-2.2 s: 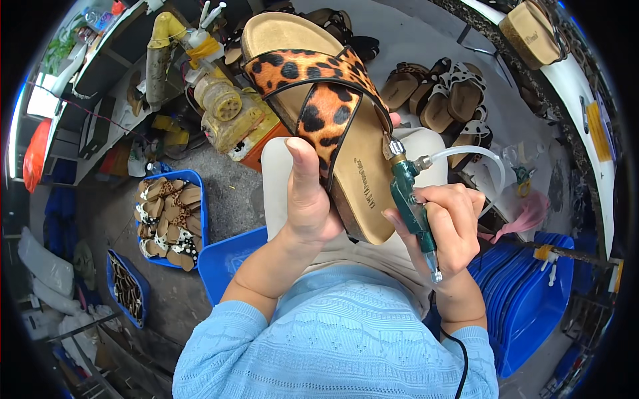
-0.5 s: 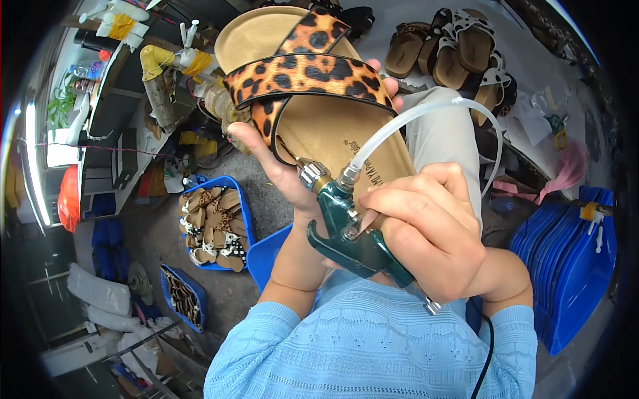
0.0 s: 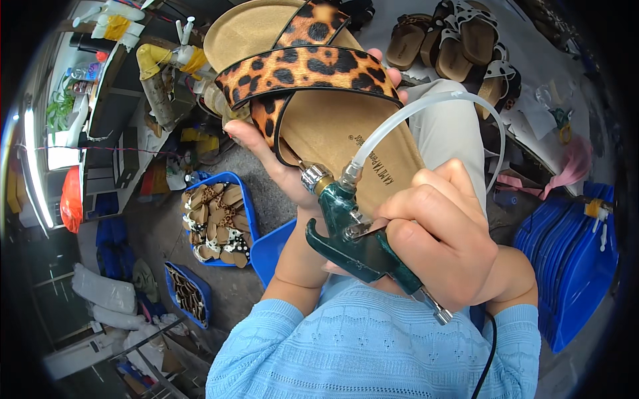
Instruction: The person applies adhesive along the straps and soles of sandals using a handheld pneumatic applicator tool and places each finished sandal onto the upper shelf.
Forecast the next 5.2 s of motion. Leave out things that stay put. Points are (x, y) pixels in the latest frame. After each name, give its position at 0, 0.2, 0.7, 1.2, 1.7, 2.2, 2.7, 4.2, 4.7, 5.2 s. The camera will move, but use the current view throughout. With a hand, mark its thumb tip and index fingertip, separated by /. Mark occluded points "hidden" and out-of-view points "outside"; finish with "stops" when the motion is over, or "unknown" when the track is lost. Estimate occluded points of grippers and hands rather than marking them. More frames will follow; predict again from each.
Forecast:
leopard-print cross-strap sandal: (319, 108) (320, 108) (325, 109) (321, 123) (340, 137) (342, 142) (339, 144) (363, 126) (360, 124) (365, 127)
green pneumatic glue applicator: (357, 237) (367, 242) (388, 245) (445, 249) (465, 149) (457, 155) (458, 156) (405, 185) (386, 198) (397, 210)
left hand: (218, 133)/(349, 47) (223, 131)/(346, 49) (221, 136)/(360, 49) (229, 125)/(333, 51) (258, 101)/(364, 53) (264, 114)/(361, 63) (269, 113)/(363, 66) (286, 111)/(381, 87) (283, 113)/(381, 85) (298, 115)/(379, 82)
right hand: (372, 272)/(397, 242) (378, 274)/(404, 245) (402, 271)/(423, 247) (438, 274)/(470, 254) (444, 166)/(473, 150) (434, 170)/(467, 159) (438, 173)/(465, 160) (387, 211)/(418, 188) (369, 228)/(407, 201) (392, 232)/(426, 211)

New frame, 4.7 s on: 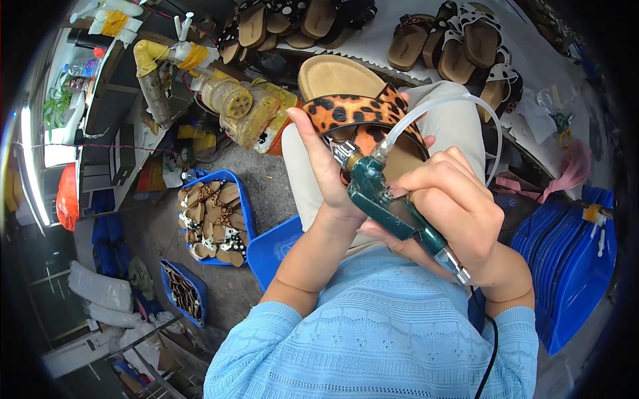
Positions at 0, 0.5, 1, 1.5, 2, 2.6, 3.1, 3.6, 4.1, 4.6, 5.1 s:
leopard-print cross-strap sandal: (361, 125) (366, 129) (381, 147) (376, 139) hidden outside outside hidden hidden hidden hidden
green pneumatic glue applicator: (389, 204) (400, 216) (460, 195) (458, 149) (572, 147) (564, 145) (568, 156) (524, 196) (471, 223) (468, 234) (469, 247)
white sandal with black polka dots: (480, 36) (480, 36) (480, 36) (480, 36) (480, 36) (480, 36) (473, 34) (400, 62) (330, 116) stops
left hand: (283, 113)/(385, 86) (299, 116)/(383, 83) (345, 181)/(367, 79) (374, 166)/(357, 83) unknown
right hand: (371, 234)/(411, 207) (395, 238)/(430, 218) (450, 240)/(468, 215) (462, 166)/(463, 174) (593, 162)/(563, 172) (580, 153)/(565, 147) (583, 170)/(567, 167) (489, 226)/(525, 206) (440, 241)/(487, 240) (442, 250)/(490, 242) (463, 266)/(494, 256)

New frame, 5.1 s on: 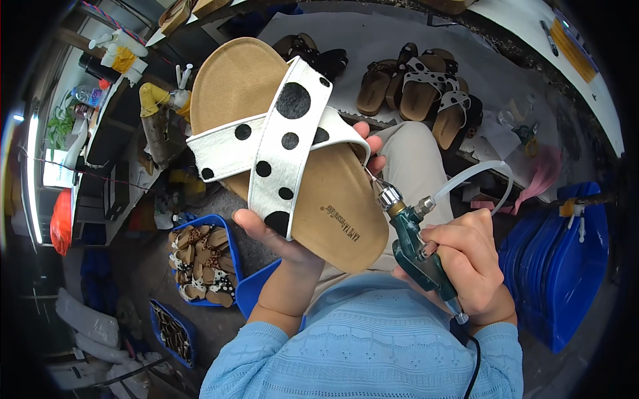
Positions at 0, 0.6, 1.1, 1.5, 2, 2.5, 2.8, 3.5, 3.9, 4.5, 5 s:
green pneumatic glue applicator: (416, 247) (420, 247) (431, 238) (449, 230) (348, 268) (340, 266) (347, 276) (352, 267) (361, 267) (434, 190) (420, 179)
white sandal with black polka dots: (288, 157) (291, 157) (290, 156) (290, 135) (324, 140) (320, 145) (323, 144) (321, 141) (312, 145) (324, 168) (338, 180)
left hand: (211, 220)/(314, 113) (212, 223)/(314, 116) (212, 212)/(317, 114) (227, 174)/(298, 106) (239, 159)/(341, 98) (231, 175)/(354, 107) (230, 169)/(349, 104) (232, 174)/(330, 101) (230, 176)/(336, 115) (249, 152)/(343, 118) (256, 153)/(328, 119)
right hand: (416, 266)/(438, 250) (418, 266)/(439, 248) (406, 260)/(438, 248) (426, 258)/(448, 243) (380, 283)/(383, 261) (365, 294)/(378, 259) (364, 305)/(385, 266) (364, 291)/(386, 259) (392, 282)/(394, 264) (411, 212)/(435, 197) (401, 186)/(422, 182)

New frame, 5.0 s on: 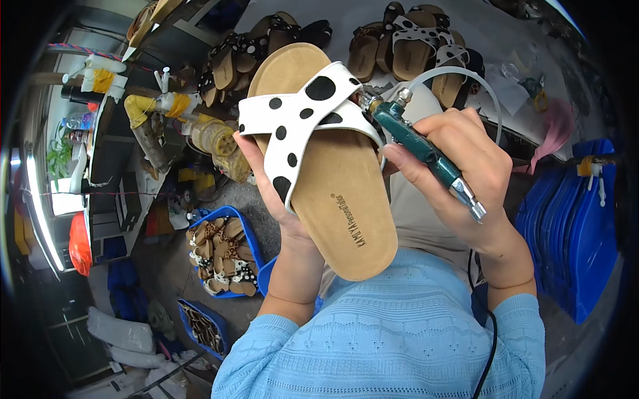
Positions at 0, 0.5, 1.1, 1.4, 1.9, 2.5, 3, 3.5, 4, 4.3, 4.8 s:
green pneumatic glue applicator: (414, 145) (421, 151) (429, 143) (432, 148) (409, 201) (358, 198) (364, 198) (367, 208) (426, 176) (419, 185) (428, 154)
white sandal with black polka dots: (321, 158) (322, 160) (327, 161) (329, 157) (338, 154) (329, 134) (327, 137) (331, 131) (326, 155) (325, 157) (325, 145)
left hand: (235, 143)/(302, 92) (235, 140)/(314, 87) (237, 138)/(326, 82) (236, 139)/(325, 83) (256, 120)/(336, 85) (268, 131)/(336, 94) (256, 135)/(338, 98) (268, 129)/(341, 96) (308, 186)/(341, 107) (314, 196)/(330, 103) (337, 203)/(319, 97)
right hand: (394, 155)/(418, 148) (404, 160)/(424, 156) (403, 157)/(417, 151) (411, 161)/(424, 149) (385, 245)/(413, 211) (347, 219)/(373, 199) (349, 222)/(379, 203) (358, 230)/(385, 211) (427, 210)/(423, 182) (409, 227)/(417, 200) (426, 179)/(445, 179)

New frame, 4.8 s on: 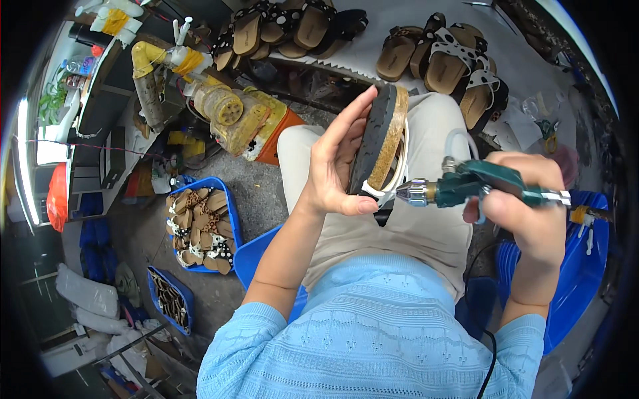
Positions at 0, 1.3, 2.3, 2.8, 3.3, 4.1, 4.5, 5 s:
green pneumatic glue applicator: (477, 184) (523, 155) (516, 169) (452, 193) (445, 187) (445, 201) (447, 207) (472, 189)
white sandal with black polka dots: (446, 65) (446, 65) (384, 59) (333, 104) (343, 117) (345, 111) stops
left hand: (375, 208)/(365, 93) outside (318, 54)/(368, 46) (239, 122)/(353, 61) (235, 146)/(353, 61) (223, 148)/(350, 59) stops
right hand: (475, 208)/(483, 209) (536, 154)/(523, 177) (525, 183)/(502, 177) (423, 216)/(464, 210) (422, 203)/(464, 203) (425, 219)/(462, 219) (426, 223)/(464, 224) (441, 214)/(469, 204)

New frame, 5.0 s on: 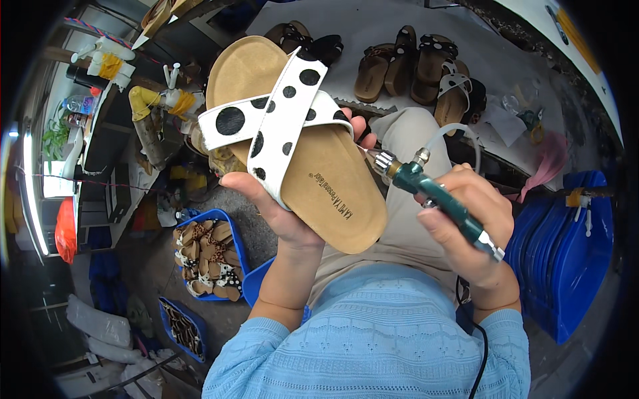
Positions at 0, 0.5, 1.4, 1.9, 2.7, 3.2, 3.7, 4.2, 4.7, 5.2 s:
green pneumatic glue applicator: (434, 195) (406, 214) (333, 255) (348, 262) (420, 242) (438, 179) (431, 184) (427, 188) (426, 198) (426, 186)
white sandal with black polka dots: (297, 146) (307, 138) (321, 146) (319, 142) (304, 136) (330, 167) (338, 165) (327, 168) (324, 176) (324, 173)
left hand: (213, 185)/(301, 95) (242, 151)/(301, 105) (225, 162)/(303, 86) (224, 156)/(311, 82) (224, 152)/(308, 91) (246, 141)/(344, 107) (246, 178)/(312, 129) (252, 185)/(318, 133) (245, 186)/(315, 133) (229, 157)/(330, 98)
right hand: (406, 223)/(433, 210) (386, 242)/(415, 228) (353, 280)/(368, 247) (365, 288)/(384, 256) (398, 272)/(427, 245) (414, 196)/(434, 181) (401, 199)/(431, 181) (394, 206)/(426, 190) (395, 213)/(422, 201) (402, 203)/(428, 192)

